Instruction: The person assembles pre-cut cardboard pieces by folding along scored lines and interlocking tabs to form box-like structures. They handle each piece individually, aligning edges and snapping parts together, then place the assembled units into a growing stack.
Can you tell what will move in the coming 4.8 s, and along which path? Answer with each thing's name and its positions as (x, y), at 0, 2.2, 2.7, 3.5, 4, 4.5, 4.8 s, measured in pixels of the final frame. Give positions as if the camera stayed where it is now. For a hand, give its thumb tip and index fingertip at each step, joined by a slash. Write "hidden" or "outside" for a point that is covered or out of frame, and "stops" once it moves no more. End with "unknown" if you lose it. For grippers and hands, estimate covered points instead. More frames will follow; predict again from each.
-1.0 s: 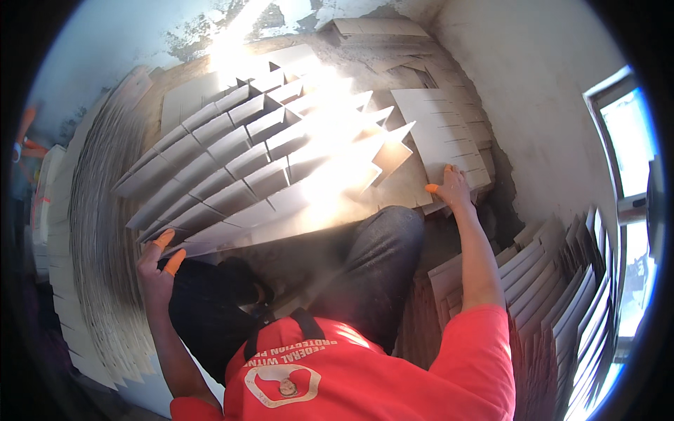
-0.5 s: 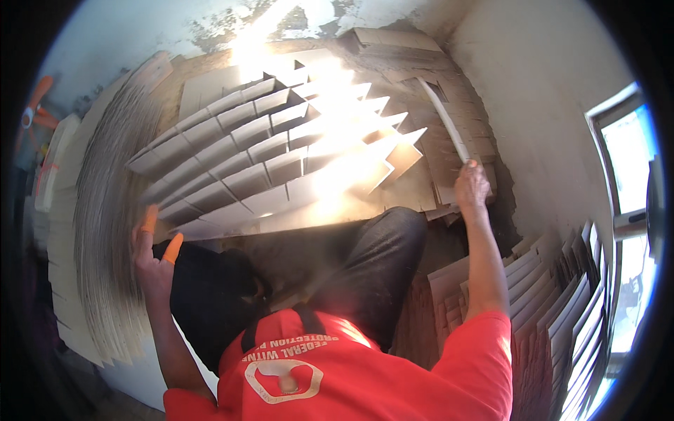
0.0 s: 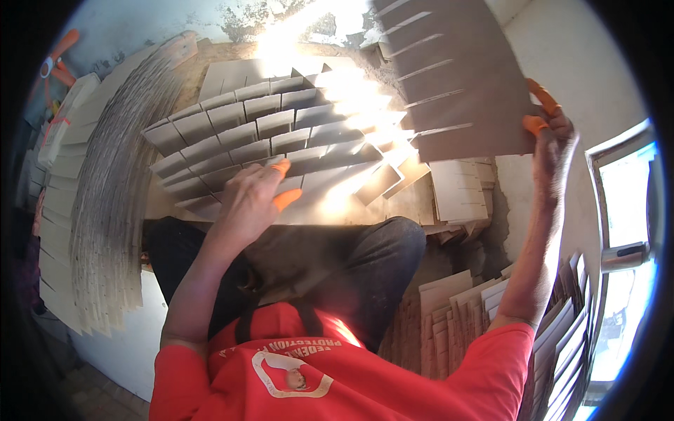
cardboard divider grid: (276, 147) (259, 159) (255, 156) (272, 158) (274, 167) (269, 170) (273, 164)
short slotted cardboard sheet: (458, 74) (340, 99) (335, 94) (338, 109) (336, 110) (338, 118) (324, 128)
left hand: (291, 190)/(287, 163) (315, 182)/(314, 174) (318, 184)/(314, 178) (238, 89)/(240, 69) (242, 96)/(247, 94) (243, 101)/(247, 97) (240, 93)/(245, 91)
right hand: (533, 122)/(529, 83) (405, 128)/(402, 84) (403, 131)/(402, 86) (396, 157)/(404, 114) (403, 167)/(412, 125) (409, 169)/(413, 130) (385, 166)/(376, 132)

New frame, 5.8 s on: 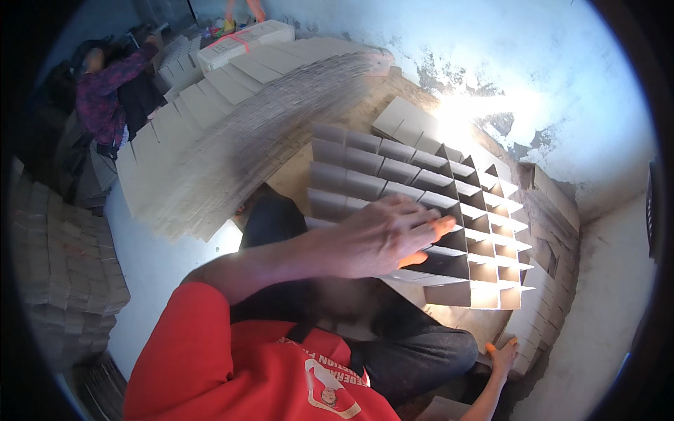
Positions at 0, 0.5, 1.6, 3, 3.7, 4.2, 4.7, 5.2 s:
cardboard divider grid: (421, 200) (414, 206) (416, 221) (386, 206) (392, 202) (408, 207) (416, 211) (440, 218)
short slotted cardboard sheet: (530, 316) (534, 309) (551, 294) (469, 226) (446, 206) (447, 207) (453, 216) (477, 232)
left hand: (421, 257)/(452, 223) (389, 266)/(404, 236) (385, 269)/(395, 255) (404, 265)/(405, 261) (405, 268)/(403, 267) (405, 268)/(406, 261) (401, 265)/(403, 258) (401, 273)/(411, 260)
right hand: (489, 347)/(519, 338) (499, 343)/(517, 328) (606, 311)/(641, 232) (512, 277)/(525, 211) (483, 275)/(499, 215) (475, 273)/(469, 240) (465, 265)/(459, 235) (518, 287)/(536, 270)

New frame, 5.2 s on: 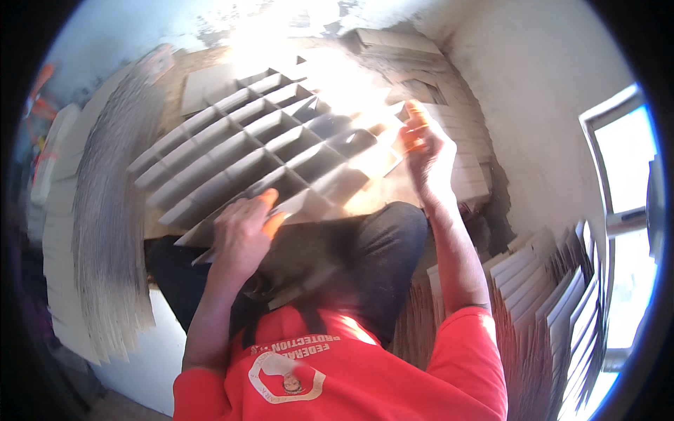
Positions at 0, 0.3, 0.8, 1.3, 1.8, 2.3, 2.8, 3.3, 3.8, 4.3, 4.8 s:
cardboard divider grid: (269, 142) (295, 142) (292, 147) (213, 175) (195, 180) (193, 179) (249, 159) (280, 146) (284, 150) (279, 149) (181, 200)
short slotted cardboard sheet: (293, 126) (307, 129) (305, 127) hidden hidden hidden hidden hidden hidden hidden hidden
short slotted cardboard sheet: (461, 156) (452, 152) (472, 127) (260, 132) (184, 173) (173, 185) (216, 183) (236, 170) (239, 173) (237, 176) hidden
short slotted cardboard sheet: hidden hidden (449, 157) (449, 157) (449, 157) (449, 157) (449, 157) (454, 147) (452, 154) (472, 79) (185, 178)
left hand: (279, 214)/(274, 196) (269, 214)/(263, 193) (260, 217)/(257, 197) (241, 239)/(236, 224) (242, 234)/(239, 224) (246, 229)/(242, 221) (251, 228)/(246, 220) (240, 233)/(236, 221) (234, 234)/(231, 222) (240, 248)/(225, 224) (228, 261)/(220, 251)
right hand: (405, 134)/(410, 108) (434, 190)/(443, 164) (492, 160)/(495, 149) (401, 135)/(395, 64) (331, 145)/(311, 70) (314, 161)/(283, 100) (298, 212)/(265, 186) (446, 179)/(463, 153) (440, 187)/(441, 169) (497, 115)/(499, 97) (336, 148)/(290, 81)

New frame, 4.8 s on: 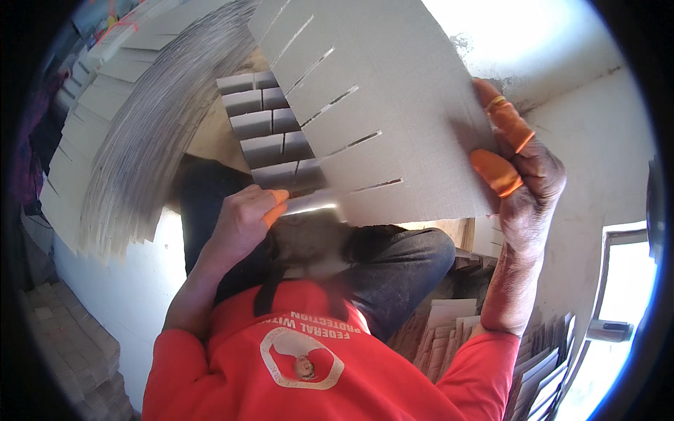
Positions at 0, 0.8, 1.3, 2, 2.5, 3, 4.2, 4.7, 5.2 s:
cardboard divider grid: (269, 132) (255, 128) (350, 112) (352, 114) (356, 113) (356, 117) (347, 126) (335, 138) (319, 143)
short slotted cardboard sheet: (379, 111) (323, 115) (296, 125) (281, 129) (285, 123) (285, 126) (279, 122) hidden hidden
left hand: (284, 210)/(284, 197) (290, 205)/(291, 192) (294, 200)/(294, 192) (296, 198)/(295, 188) (301, 196)/(300, 187) (300, 201)/(299, 193) (315, 218)/(328, 177) (332, 194)/(348, 153) (316, 139)/(321, 112)
right hand: (485, 159)/(486, 102) (414, 142)/(394, 96) (363, 152)/(351, 132) (335, 163)/(314, 126) (344, 163)/(319, 123) (353, 178)/(320, 120) (393, 124)/(399, 105) (406, 87)/(419, 83) (392, 155)/(391, 125)

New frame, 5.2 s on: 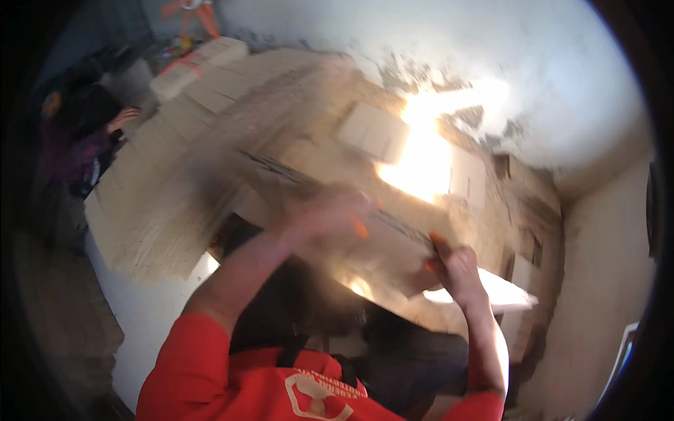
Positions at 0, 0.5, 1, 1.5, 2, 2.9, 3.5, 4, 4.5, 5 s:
cardboard divider grid: (363, 237) (395, 237) (467, 133) (218, 53) (154, 92) (190, 99) (215, 90) stops
short slotted cardboard sheet: (521, 279) (521, 279) (521, 279) (521, 279) (519, 307) (523, 300) (436, 201) (525, 235) (505, 242) (502, 245)
left hand: (361, 234)/(371, 206) (372, 256)/(398, 237) (336, 165)/(365, 133) outside (142, 134)/(148, 103) (175, 170)/(166, 138) (395, 189)/(396, 186) (445, 193)/(443, 178) (450, 185)/(447, 184) (448, 186)/(445, 187)
right hand: (429, 264)/(434, 235) (459, 279)/(464, 241) (467, 266)/(540, 233) (512, 263)/(536, 247) (490, 329)/(511, 326) (503, 335)/(504, 337) (474, 257)/(468, 257) (511, 261)/(508, 273) (509, 267)/(510, 281) (507, 278)/(508, 276)

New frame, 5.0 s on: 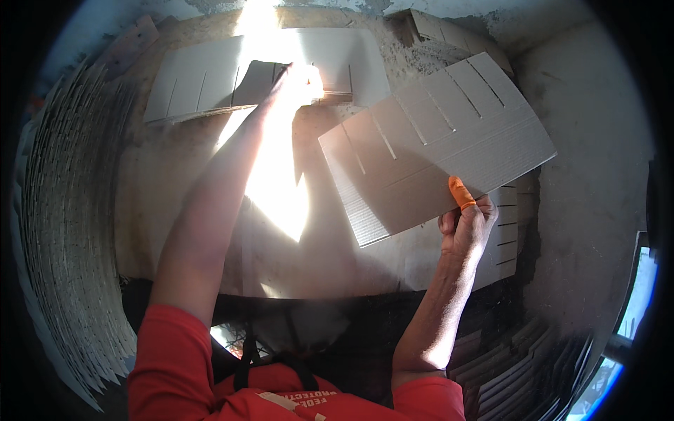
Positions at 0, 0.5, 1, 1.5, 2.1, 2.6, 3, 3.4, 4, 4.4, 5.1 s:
short slotted cardboard sheet: (437, 147) (437, 148) (441, 147) (466, 134) (471, 138) (470, 138) (470, 137) (471, 132) (486, 120) (474, 123) (472, 128)
long slotted cardboard strip: (265, 69) (269, 67) (270, 70) (249, 88) (242, 140) (263, 224) (310, 202) (307, 203) hidden hidden hidden
long slotted cardboard strip: hidden hidden hidden hidden (275, 59) (275, 59) (280, 71) (266, 73) (286, 187) (322, 210) (326, 207)
left hand: (318, 88)/(314, 91) (318, 80)/(320, 78) (323, 82)/(334, 75) (329, 117)/(337, 110) (341, 178)/(340, 181) (374, 249)/(371, 220) (325, 107)/(332, 88) (329, 103)/(339, 95) (370, 231)/(383, 223) (335, 102)/(322, 63) (334, 87)/(329, 85)
right hand: (461, 200)/(462, 198) (460, 202)/(466, 207) (453, 183)/(453, 195) (464, 182)/(455, 194) (454, 176)/(457, 193) (450, 178)/(446, 190) (443, 178)/(440, 190) (446, 174)/(442, 184) (448, 176)/(447, 180) (442, 178)/(443, 194) (445, 183)/(442, 184)

